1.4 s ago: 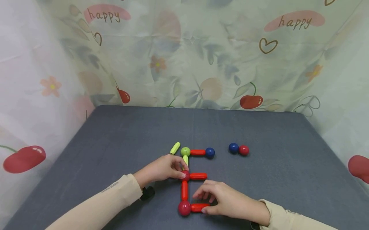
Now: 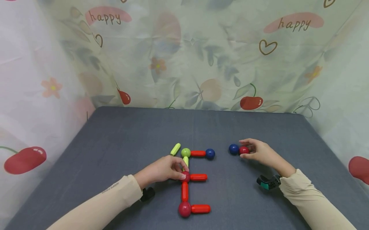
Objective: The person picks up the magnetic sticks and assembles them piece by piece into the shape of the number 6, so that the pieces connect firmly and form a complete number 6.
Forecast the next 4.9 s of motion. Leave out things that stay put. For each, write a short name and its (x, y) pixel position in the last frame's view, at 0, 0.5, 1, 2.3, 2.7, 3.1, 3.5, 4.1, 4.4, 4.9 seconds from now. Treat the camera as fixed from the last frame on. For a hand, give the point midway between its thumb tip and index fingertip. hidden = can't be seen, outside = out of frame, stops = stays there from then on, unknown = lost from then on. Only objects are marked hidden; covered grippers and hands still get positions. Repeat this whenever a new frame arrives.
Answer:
red magnetic ball: (244, 151) (245, 151) (244, 145) (218, 165) (215, 172) (213, 177) stops
left hand: (187, 173) (187, 173) (187, 173) (187, 173) (187, 173) (187, 173) (187, 173) (187, 173) (187, 171) (176, 146)
right hand: (237, 147) (238, 149) (237, 143) (213, 164) (209, 171) (206, 174) stops

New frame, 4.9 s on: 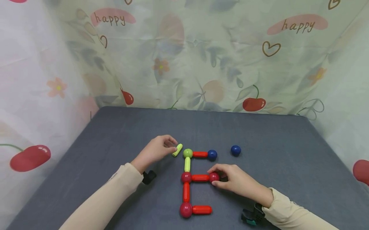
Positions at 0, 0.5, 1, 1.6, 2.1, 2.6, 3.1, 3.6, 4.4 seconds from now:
yellow-green magnetic stick: (178, 149) (178, 149) (178, 145) (198, 155) (211, 193) (211, 202) stops
left hand: (178, 147) (179, 149) (179, 145) (197, 156) (209, 192) (210, 199) (211, 198) (211, 197) (188, 169)

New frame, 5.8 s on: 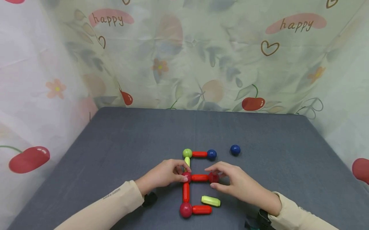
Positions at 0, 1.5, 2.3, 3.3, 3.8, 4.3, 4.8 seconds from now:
yellow-green magnetic stick: (211, 201) (211, 200) (220, 190) (218, 196) (217, 192) stops
right hand: (207, 177) (206, 196) (215, 184) stops

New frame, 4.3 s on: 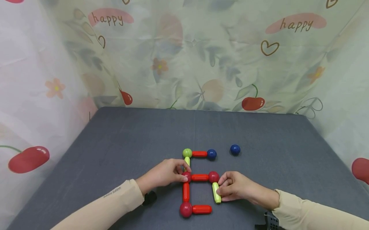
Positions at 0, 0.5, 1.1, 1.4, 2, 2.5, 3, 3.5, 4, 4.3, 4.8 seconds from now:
left hand: (189, 174) (189, 174) (189, 174) (189, 174) (189, 174) (189, 175) (189, 174) (195, 185) (198, 207) stops
right hand: (216, 185) (216, 186) (219, 184) (222, 170) (232, 141) (231, 145) stops

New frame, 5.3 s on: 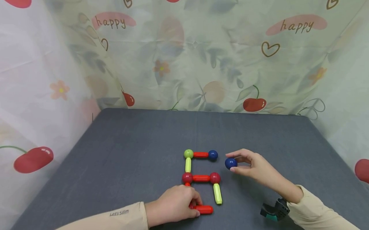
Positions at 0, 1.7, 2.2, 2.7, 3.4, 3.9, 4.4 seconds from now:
blue magnetic ball: (231, 164) (219, 211) stops
right hand: (227, 161) (216, 207) (215, 206) (219, 189) (215, 189) (215, 189) unknown

